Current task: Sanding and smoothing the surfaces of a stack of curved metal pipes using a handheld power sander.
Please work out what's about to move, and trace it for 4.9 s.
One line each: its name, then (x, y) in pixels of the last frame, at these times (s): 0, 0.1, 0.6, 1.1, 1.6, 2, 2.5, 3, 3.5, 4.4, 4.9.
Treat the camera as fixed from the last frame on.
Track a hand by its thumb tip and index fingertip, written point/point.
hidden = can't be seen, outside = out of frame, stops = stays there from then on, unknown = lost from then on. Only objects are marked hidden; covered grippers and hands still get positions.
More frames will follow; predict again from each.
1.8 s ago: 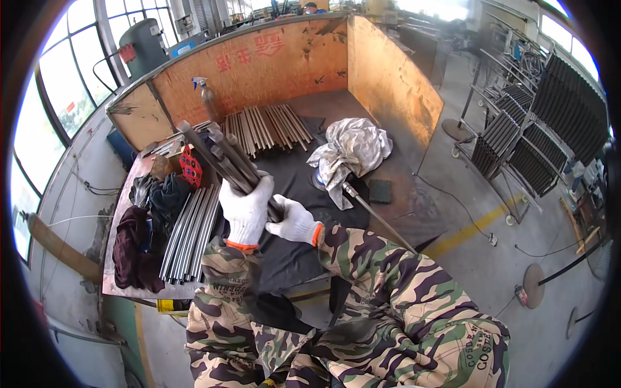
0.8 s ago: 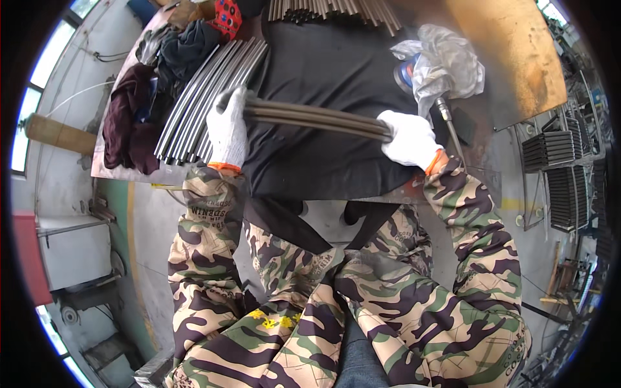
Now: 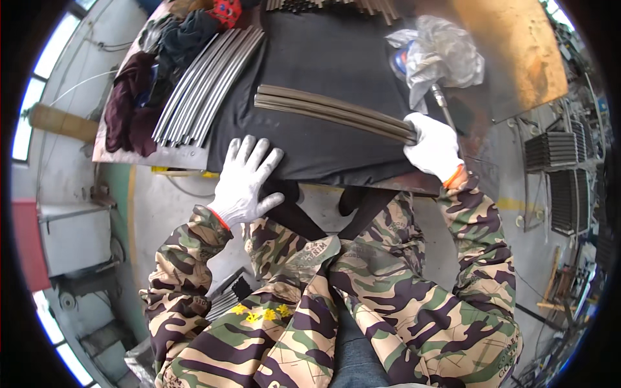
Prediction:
bundle of curved dull metal pipes: (335, 110) (325, 108) (320, 113) (326, 119) (329, 120) (329, 118) (338, 121) (340, 123) (344, 123) (340, 118) (334, 111)
crumpled white rag: (439, 56) (439, 56) (439, 56) (439, 56) (439, 56) (439, 56) (439, 56) (450, 66) (476, 51) (453, 71) (453, 71)
blue pneumatic orbital sander: (407, 61) (407, 61) (407, 61) (407, 61) (407, 61) (407, 61) (407, 61) (407, 61) (407, 61) (439, 54) (401, 117)
left hand: (278, 197)/(277, 151) (274, 199)/(276, 156) (252, 130)/(237, 99) (281, 117)/(267, 85) (285, 129)/(275, 92) (288, 137)/(270, 90) (271, 143)/(264, 90) (278, 146)/(264, 93) (278, 145)/(267, 91) (287, 138)/(274, 88) (333, 105)/(315, 75)
right hand: (409, 140)/(407, 127) (403, 132)/(400, 119) (396, 122)/(388, 106) (394, 136)/(383, 96) (384, 141)/(384, 94) (374, 138)/(383, 92) (414, 99)/(400, 81) (426, 64)/(438, 32) (512, 35)/(507, 27) (438, 40)/(448, 27) (401, 109)/(404, 88)

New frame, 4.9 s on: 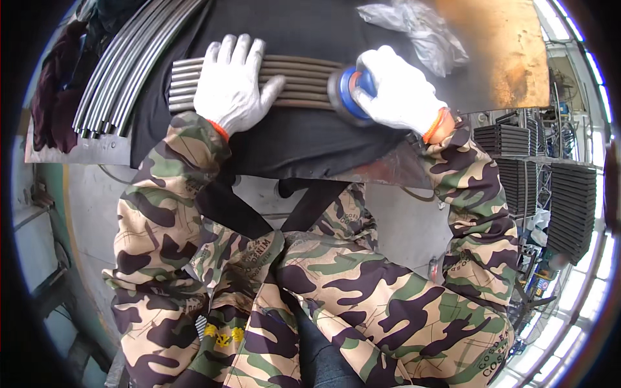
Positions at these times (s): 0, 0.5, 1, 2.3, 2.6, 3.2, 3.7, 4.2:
bundle of curved dull metal pipes: (277, 82) (268, 82) (266, 77) stops
blue pneumatic orbital sander: (359, 94) (344, 90) (339, 79) (341, 83) (334, 84) (334, 85) (321, 74) (335, 74)
left hand: (276, 76)/(259, 40) (278, 69)/(260, 35) (269, 66)/(250, 32) (264, 67)/(250, 37) (266, 71)/(251, 39) (268, 71)/(253, 39) (270, 70)/(255, 38) (273, 68)/(258, 35)
right hand: (358, 84)/(364, 62) (346, 79)/(351, 61) (343, 68)/(354, 54) (335, 68)/(342, 55) (329, 62)/(337, 51) (330, 66)/(337, 55) (317, 55)/(325, 46) (330, 62)/(340, 51)

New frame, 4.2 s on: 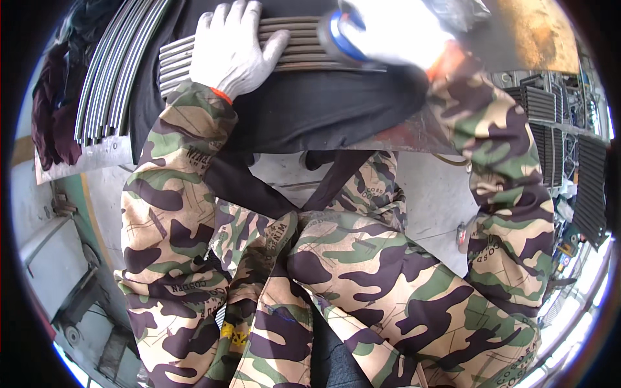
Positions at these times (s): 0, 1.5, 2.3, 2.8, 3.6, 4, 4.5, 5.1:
blue pneumatic orbital sander: (348, 35) (344, 33) (340, 29) (335, 35) (331, 31) (339, 37) (337, 34) (341, 32)
left hand: (280, 33)/(259, 2) (268, 39)/(251, 10) (275, 40)/(258, 9) unknown
right hand: (344, 21)/(355, 9) (341, 9)/outside outside (334, 11)/(340, 1) (320, 8)/outside (335, 13)/(342, 4) (333, 13)/(339, 5) (335, 13)/(345, 4)

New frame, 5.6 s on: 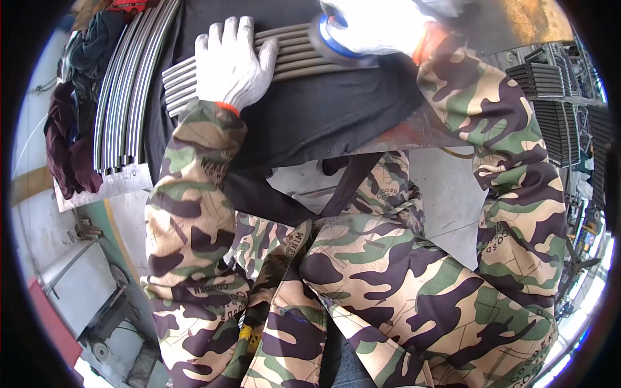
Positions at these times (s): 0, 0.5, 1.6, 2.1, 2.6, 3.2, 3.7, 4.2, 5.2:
bundle of curved dull metal pipes: (269, 55) (271, 63) (267, 59) (268, 68) (260, 71) (261, 73) (259, 70) (261, 67) (271, 67)
blue pneumatic orbital sander: (340, 38) (334, 38) (337, 42) (338, 42) (326, 43) (326, 54) (322, 51) (323, 48) (340, 41)
left hand: (271, 39)/(250, 19) (267, 54)/(247, 29) (263, 51)/(242, 24) (265, 65)/(244, 39) (269, 57)/(246, 31) (276, 58)/(249, 30) (274, 53)/(243, 28) (272, 44)/(243, 22) (269, 61)/(248, 35)
right hand: (333, 18)/(340, 8) (329, 14)/(331, 3) (334, 21)/(333, 8) (332, 21)/(333, 11) (321, 27)/(326, 15) (316, 41)/(315, 28) (316, 39)/(316, 28) (313, 29)/(322, 15) (333, 21)/(338, 12)

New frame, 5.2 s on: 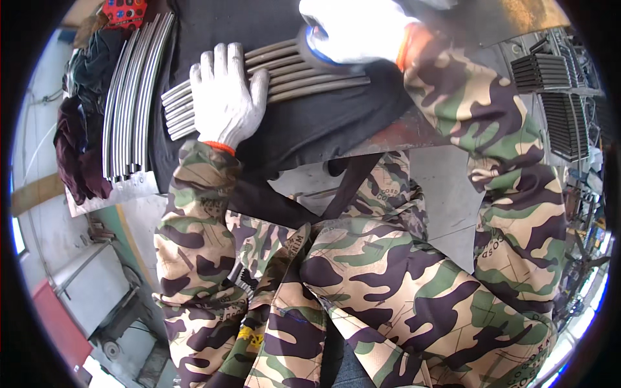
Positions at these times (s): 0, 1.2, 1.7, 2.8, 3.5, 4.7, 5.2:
blue pneumatic orbital sander: (327, 45) (301, 51) (305, 54) (305, 63) (303, 67) (297, 50) (329, 49)
left hand: (261, 69)/(240, 46) (254, 62)/(237, 45) (257, 59)/(241, 43) (253, 55)/(233, 45) (256, 48)/(245, 42) (246, 35)/(236, 40) (244, 38)/(238, 33)
right hand: (318, 26)/(323, 16) (284, 37)/(280, 23) (299, 41)/(297, 29) (294, 49)/(293, 37) (289, 50)/(287, 37) (283, 35)/(292, 21) (318, 25)/(325, 14)

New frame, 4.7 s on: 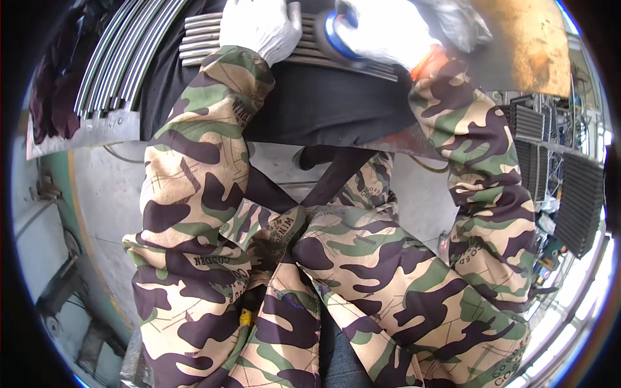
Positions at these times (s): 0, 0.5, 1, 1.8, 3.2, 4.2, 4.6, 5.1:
bundle of curved dull metal pipes: (291, 39) (297, 37) (288, 37) (296, 46) (307, 52) (295, 48) (287, 47) (294, 42)
blue pneumatic orbital sander: (345, 35) (372, 46) (368, 42) (359, 31) (363, 44) (356, 51) (348, 49) (350, 50)
left hand: (297, 1)/(284, 1) (291, 2)/outside (280, 8)/outside (292, 24)/(286, 5) (299, 37)/(292, 10) (282, 32)/(274, 4) (281, 38)/(276, 6) (290, 9)/outside
right hand: (340, 15)/(352, 8) (375, 22)/(382, 15) (373, 20)/(375, 11) (359, 12)/(365, 4) (365, 25)/(369, 15) (356, 32)/(358, 22) (344, 40)/(347, 24) (344, 44)/(351, 27)

